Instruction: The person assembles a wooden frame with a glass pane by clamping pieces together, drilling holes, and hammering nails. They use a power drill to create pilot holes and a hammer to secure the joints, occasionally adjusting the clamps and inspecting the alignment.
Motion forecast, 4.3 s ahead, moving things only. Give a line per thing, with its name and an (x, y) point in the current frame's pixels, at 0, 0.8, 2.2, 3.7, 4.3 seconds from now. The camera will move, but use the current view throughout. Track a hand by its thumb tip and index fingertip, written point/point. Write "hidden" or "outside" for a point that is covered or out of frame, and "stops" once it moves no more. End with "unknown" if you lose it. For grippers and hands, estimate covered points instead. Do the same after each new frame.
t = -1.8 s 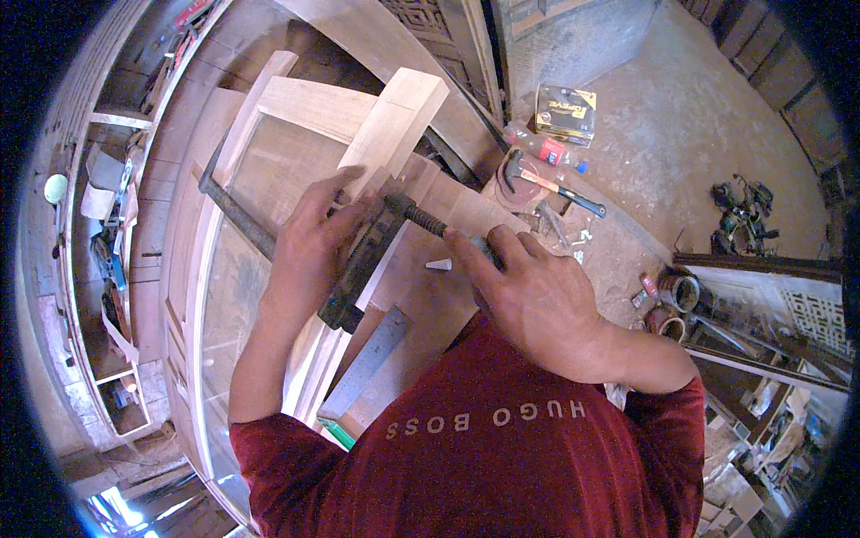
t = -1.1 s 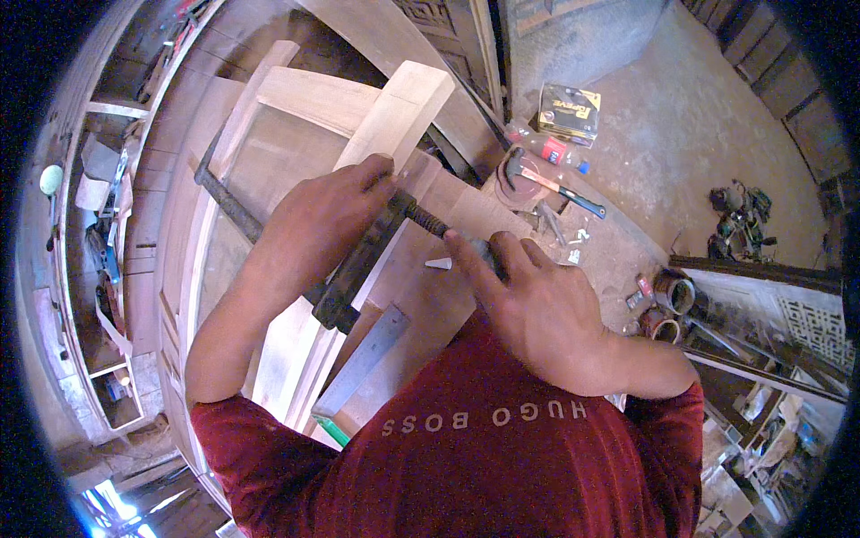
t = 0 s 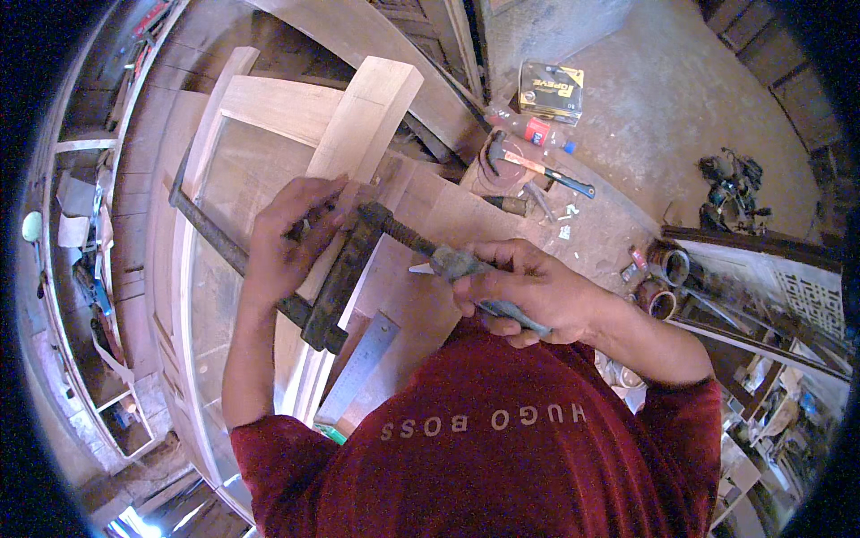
claw hammer with orange and black handle: (532, 167) (532, 167) (532, 167) (400, 52) (411, 11)
left hand: (335, 219)/(342, 179) (357, 269)/(331, 210) (348, 267)/(312, 209) (289, 202)/(236, 188) (288, 202)/(233, 188)
right hand: (465, 293)/(449, 285) (487, 310)/(485, 260) (527, 220)/(525, 246) (428, 57)/(440, 78) (422, 25)/(437, 45)

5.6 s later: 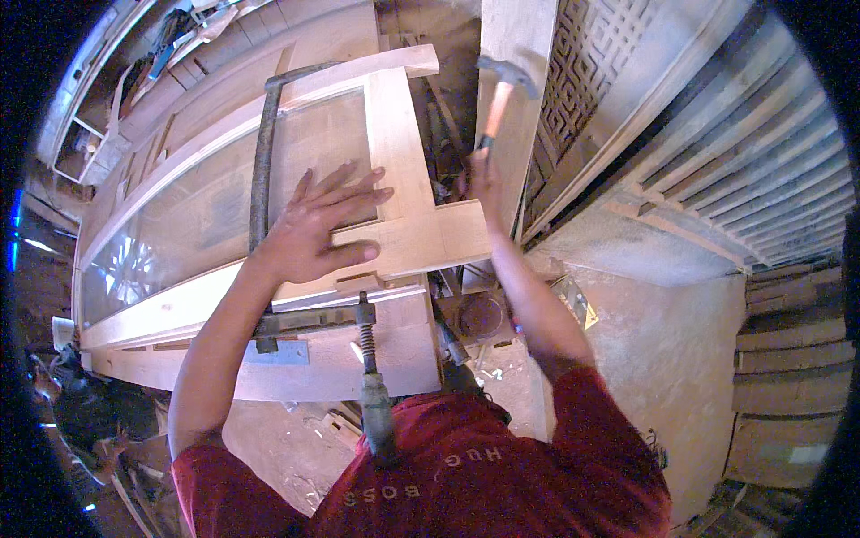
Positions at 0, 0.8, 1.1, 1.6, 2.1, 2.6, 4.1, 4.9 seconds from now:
metal bar clamp: (309, 320) (309, 320) (309, 320) (309, 320) (309, 320) (309, 320) (301, 318) (292, 321)
claw hammer with orange and black handle: (492, 124) (473, 140) (486, 184) (479, 206) (456, 139) (505, 278) hidden hidden
right hand: (477, 152)/(465, 167) (463, 172)/(455, 177) (477, 241)/(476, 234) (474, 267)/(477, 253) (455, 168)/(452, 181) (498, 319)/(502, 306) (379, 401)/(403, 379) (380, 423)/(396, 402)

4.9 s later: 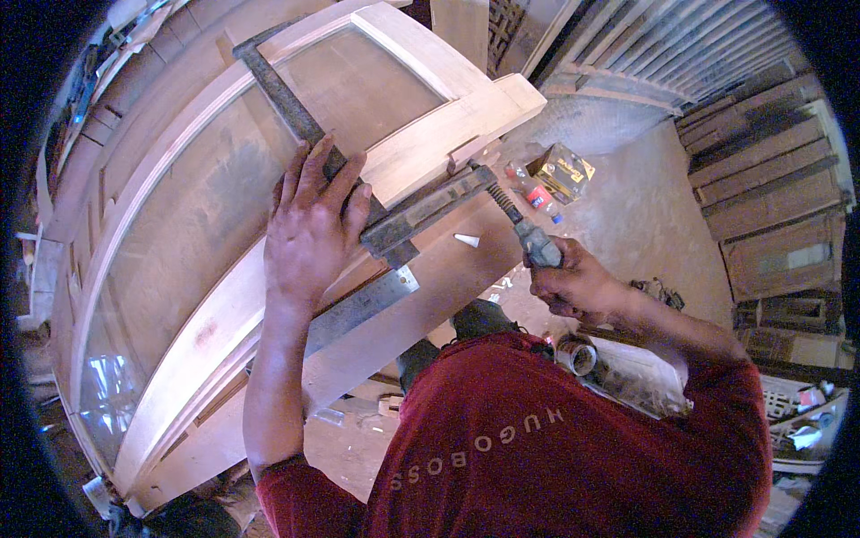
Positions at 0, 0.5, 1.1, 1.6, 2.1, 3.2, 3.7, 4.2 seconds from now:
metal bar clamp: (419, 213) (416, 212) (421, 212) (435, 168) stops
wooden frame with glass pane: (195, 222) (195, 222) (195, 222) (200, 208) (217, 180) (251, 196) stops
left hand: (363, 191)/(355, 159) (358, 189)/(352, 157) (355, 191)/(349, 157) (250, 268)/(230, 258) (242, 267)/(230, 266) (193, 304)/(170, 284) (289, 489)/(268, 481) (515, 423)/(517, 422)
right hand: (529, 287)/(524, 266) (514, 284)/(522, 265) (541, 275)/(518, 268) (553, 156)/(527, 173) (507, 95)/(495, 111) (543, 284)/(540, 289) (548, 318)/(547, 311) (477, 321)/(479, 318)

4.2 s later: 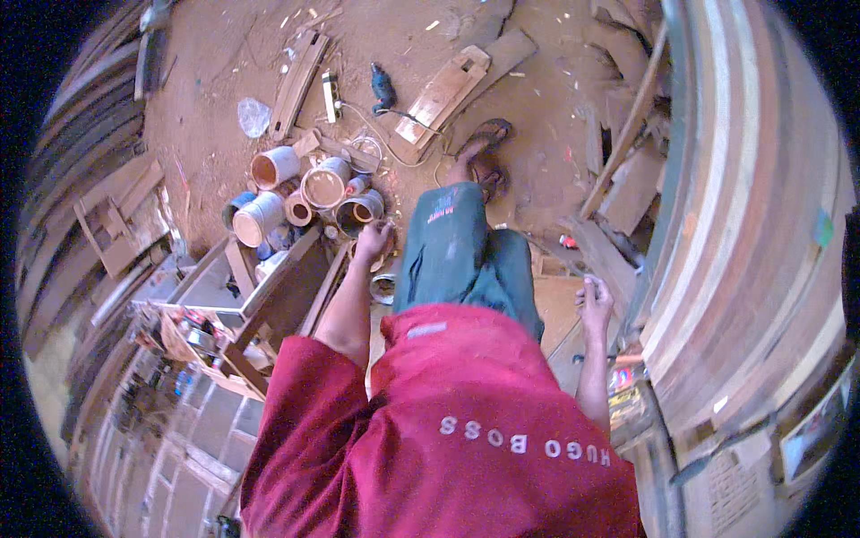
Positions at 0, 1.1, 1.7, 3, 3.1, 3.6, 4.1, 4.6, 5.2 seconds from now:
blue corded power drill: (383, 89) (385, 107) (537, 276) (724, 527) (726, 521) (742, 501) (737, 510) (740, 503) (739, 501)
left hand: (389, 223)/(383, 222) (383, 132)/(387, 126) (491, 298)/(502, 267) outside outside/(738, 532) (761, 523)/(768, 501) (754, 533)/(752, 516) (758, 530)/(762, 505) (752, 536)/(756, 513)
right hand: (586, 281)/(582, 281) (529, 266)/(530, 264) (494, 244)/(481, 238) outside outside outside outside outside (721, 537)/outside

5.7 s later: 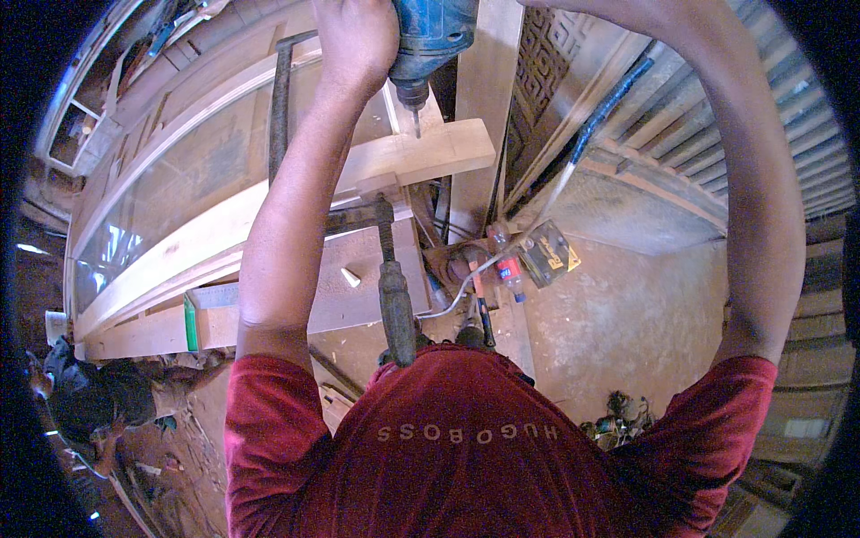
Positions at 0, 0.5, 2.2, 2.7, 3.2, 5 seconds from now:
blue corded power drill: (430, 32) (432, 38) (446, 9) outside outside outside

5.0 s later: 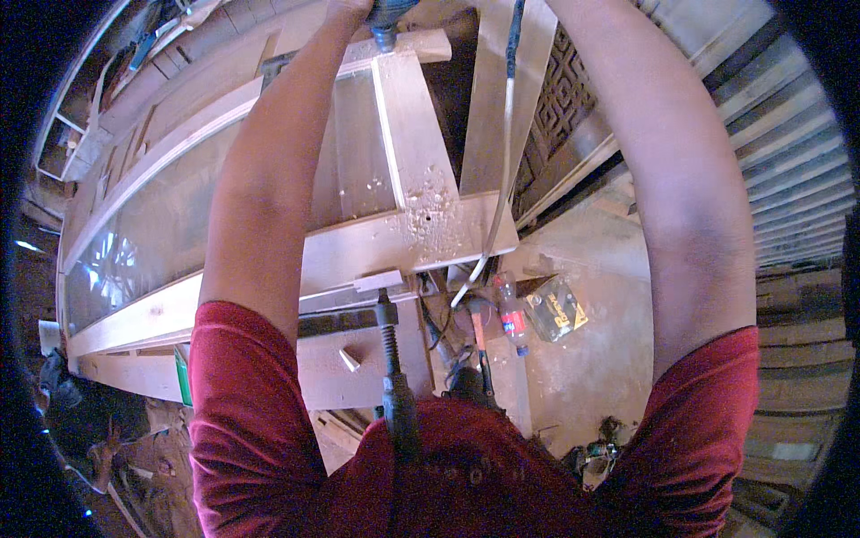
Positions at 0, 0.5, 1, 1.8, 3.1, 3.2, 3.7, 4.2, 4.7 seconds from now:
blue corded power drill: (390, 13) (462, 11) (674, 69) (362, 472) (325, 497) (330, 503) (310, 497) (349, 463) (349, 463)

